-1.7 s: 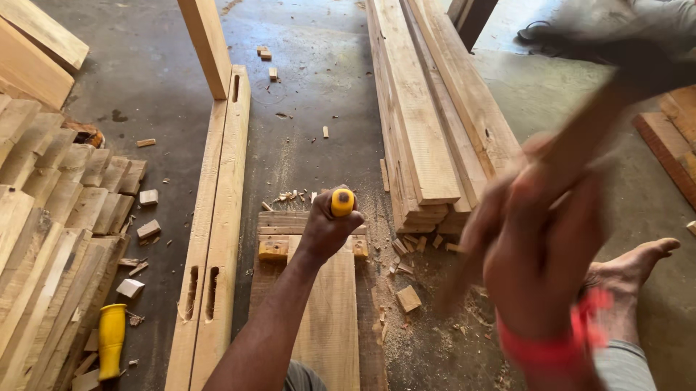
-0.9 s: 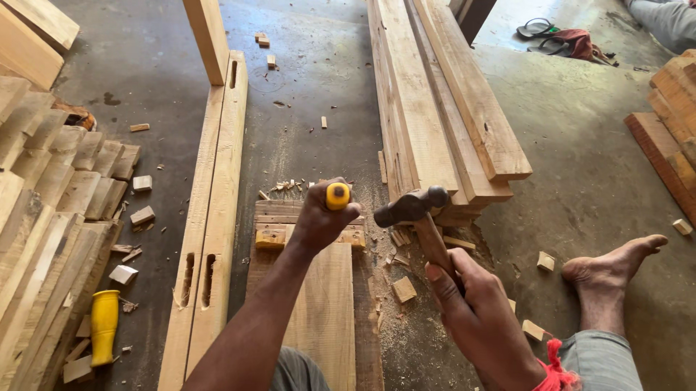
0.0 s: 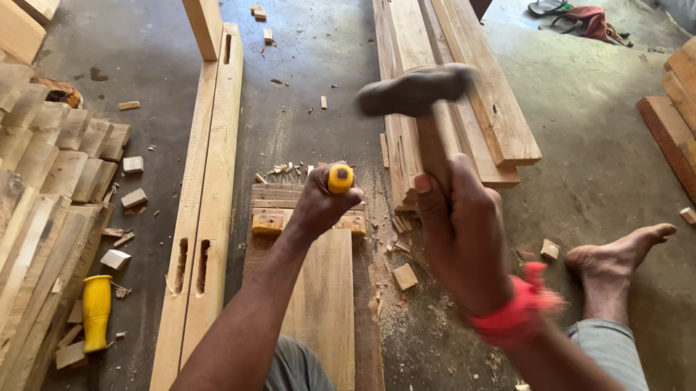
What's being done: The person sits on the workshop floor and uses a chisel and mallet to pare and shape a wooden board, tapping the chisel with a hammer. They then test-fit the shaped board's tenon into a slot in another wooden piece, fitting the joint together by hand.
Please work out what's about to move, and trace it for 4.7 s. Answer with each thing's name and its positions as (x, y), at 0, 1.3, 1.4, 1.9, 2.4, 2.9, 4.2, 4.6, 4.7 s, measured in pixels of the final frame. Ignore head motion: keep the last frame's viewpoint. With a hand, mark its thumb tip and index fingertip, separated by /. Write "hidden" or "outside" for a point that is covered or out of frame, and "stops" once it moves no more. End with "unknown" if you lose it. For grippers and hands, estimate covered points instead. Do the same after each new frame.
wide chisel with yellow handle: (339, 180) (359, 179) (358, 177) (355, 177) (348, 176) (337, 183) (291, 161) (200, 266) (124, 352)
ball-peen hammer with wooden handle: (433, 152) (448, 237) (449, 237) (447, 227) (411, 168) (390, 185) (439, 290) (442, 352) (442, 352)
left hand: (362, 191)/(352, 197) (380, 192)/(372, 193) (380, 190)/(371, 191) (376, 189)/(367, 190) (370, 192)/(360, 194) (364, 195)/(350, 199) (302, 137)/(292, 146) (244, 220)/(229, 233) (181, 275)/(169, 297)
right hand: (413, 189)/(410, 199) (446, 262)/(442, 276) (447, 262)/(442, 276) (446, 251)/(442, 268) (407, 187)/(414, 199) (392, 195)/(404, 211) (442, 308)/(438, 325) (368, 313)/(382, 299) (316, 287)/(342, 276)

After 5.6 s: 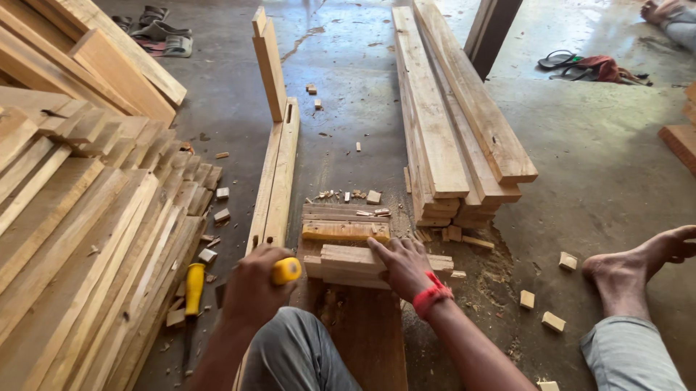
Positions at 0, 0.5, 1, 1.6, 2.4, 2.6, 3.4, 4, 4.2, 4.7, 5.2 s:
wide chisel with yellow handle: (277, 273) (305, 259) (321, 246) (317, 249) (293, 204) (297, 204) (326, 201) (329, 200) (328, 201) (331, 200) (341, 205)
ball-peen hammer with wooden handle: (474, 365) (474, 365) hidden hidden (466, 283) (469, 293) (471, 290) (465, 287) (465, 288) (463, 289) (456, 268)
short wooden board with tenons: (375, 267) (383, 267) (384, 260) (383, 264) (350, 252) stops
left hand: (294, 275)/(290, 254) (335, 268)/(337, 250) (336, 244)/(341, 245) (334, 259)/(341, 254) (303, 192)/(297, 182) (325, 196)/(314, 194) (352, 200)/(346, 202) (355, 201)/(349, 205) (354, 202)/(349, 205) (357, 203)/(352, 205) (364, 217)/(358, 216)
right hand: (385, 279)/(377, 242) (474, 348)/(492, 335) (548, 283)/(561, 276) (560, 310)/(559, 310) (456, 321)/(476, 328) (458, 336)/(479, 337) (458, 334)/(479, 345) (454, 333)/(474, 344) (455, 333)/(476, 344) (454, 334)/(476, 343) (458, 315)/(465, 318)

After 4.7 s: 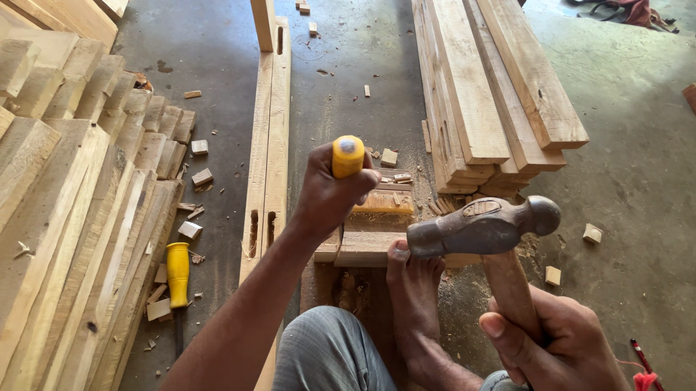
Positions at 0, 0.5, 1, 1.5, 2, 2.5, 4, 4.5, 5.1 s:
wide chisel with yellow handle: (347, 166) (360, 173) (371, 179) (359, 180) (370, 187) (368, 191) (372, 198) (369, 205) (372, 209)
ball-peen hammer with wooden handle: (507, 278) (505, 258) (565, 179) (510, 130) (460, 153) (457, 154) (435, 197) (426, 201) (430, 213)
left hand: (380, 171)/(374, 173) (388, 188)/(382, 187) (397, 194)/(389, 191) (387, 194)/(379, 190) (397, 200)/(386, 193) (395, 204)/(379, 182) (402, 217)/(392, 211) (396, 221)/(386, 216) (397, 223)/(389, 218)
right hand: (488, 323)/(509, 332) (498, 306)/(502, 308) (559, 231)/(537, 247) (539, 196)/(533, 208) (504, 212)/(503, 215) (508, 214)/(507, 216) (485, 240)/(502, 247) (469, 240)/(488, 248) (458, 249)/(477, 250)

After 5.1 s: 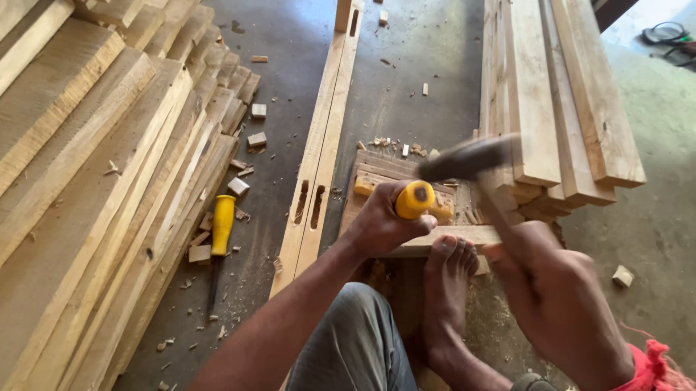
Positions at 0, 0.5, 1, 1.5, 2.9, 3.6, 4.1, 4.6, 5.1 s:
wide chisel with yellow handle: (413, 202) (347, 213) (391, 213) (346, 142) (381, 180) (384, 171) (398, 177) (414, 175) (420, 185)
ball-peen hammer with wooden handle: (500, 212) (533, 317) (494, 341) (494, 341) (494, 341) (494, 341) (482, 341) (570, 301) (511, 171)
short wooden board with tenons: (444, 240) (444, 240) (454, 212) (482, 181) (438, 244) (443, 247) (448, 243) stops
left hand: (435, 220)/(428, 214) (383, 232)/(377, 215) (419, 224)/(424, 215) (384, 147)/(370, 147) (411, 172)/(403, 173) (413, 180)/(406, 182) (421, 192)/(412, 194) (440, 196)/(430, 193) (446, 204)/(439, 196)
right hand: (497, 256)/(515, 261) (528, 324)/(521, 340) (504, 226)/(477, 232) (493, 194)/(489, 188) (459, 253)/(447, 238) (462, 254)/(461, 221) (474, 342)/(487, 345) (555, 291)/(558, 293) (519, 203)/(526, 188)

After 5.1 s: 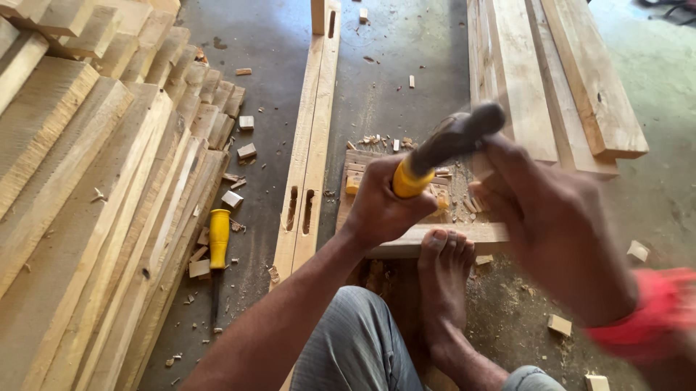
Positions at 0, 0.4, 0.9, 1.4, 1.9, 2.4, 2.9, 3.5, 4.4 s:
wide chisel with yellow handle: (409, 180) (404, 184) (404, 187) (406, 187) (406, 189) (404, 193) (406, 203) (403, 205) (327, 203)
ball-peen hammer with wooden handle: (484, 157) (622, 68) (606, 73) (617, 68) (631, 44) (607, 65) (560, 99) (625, 70) (560, 264)
left hand: (438, 196)/(429, 189) (431, 200)/(417, 197) (434, 205)/(425, 197) (432, 206)/(424, 186) (435, 212)/(427, 205) (434, 215)/(426, 209) (432, 225)/(424, 219) (429, 227)/(418, 221) (358, 213)/(356, 199)
right hand: (507, 188)/(513, 172) (527, 173)/(534, 125) (517, 179)/(512, 161) (514, 172)/(515, 142) (535, 175)/(544, 160) (530, 177)/(529, 169) (491, 195)/(515, 184) (506, 193)/(521, 184) (546, 278)/(547, 284)

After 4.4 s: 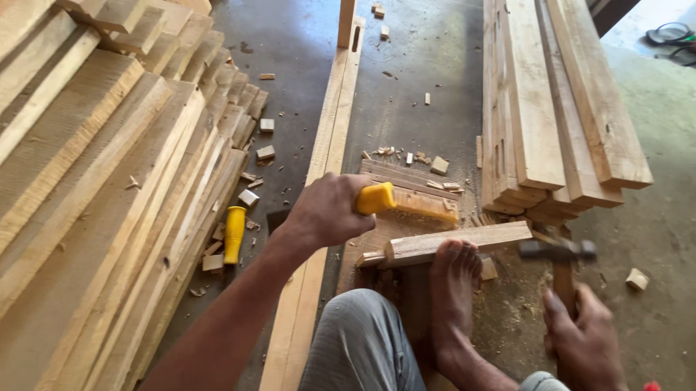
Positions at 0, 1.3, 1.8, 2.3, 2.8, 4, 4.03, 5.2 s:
wide chisel with yellow handle: (337, 209) (561, 355) stops
ball-peen hammer with wooden handle: (563, 285) (524, 367) (524, 367) (524, 367) (524, 367) (524, 367) (524, 367) (488, 352)
short wooden board with tenons: (447, 243) (447, 243) (434, 245) (524, 186) outside (367, 300) (352, 300) (214, 291)
left hand: (369, 221)/(368, 206) (288, 294)/(265, 270) (316, 284)/(271, 261) (290, 306)/(259, 295) (243, 314)/(200, 300) (295, 260)/(349, 222) (292, 262)/(350, 231) (193, 149)/(257, 235)
right hand: (547, 299)/(547, 305) (542, 336)/(566, 318) (480, 226)/(466, 206) (543, 154)/(522, 157) (581, 191)/(539, 181) (394, 272)/(347, 265) (386, 277)/(343, 270) (469, 362)/(479, 348)

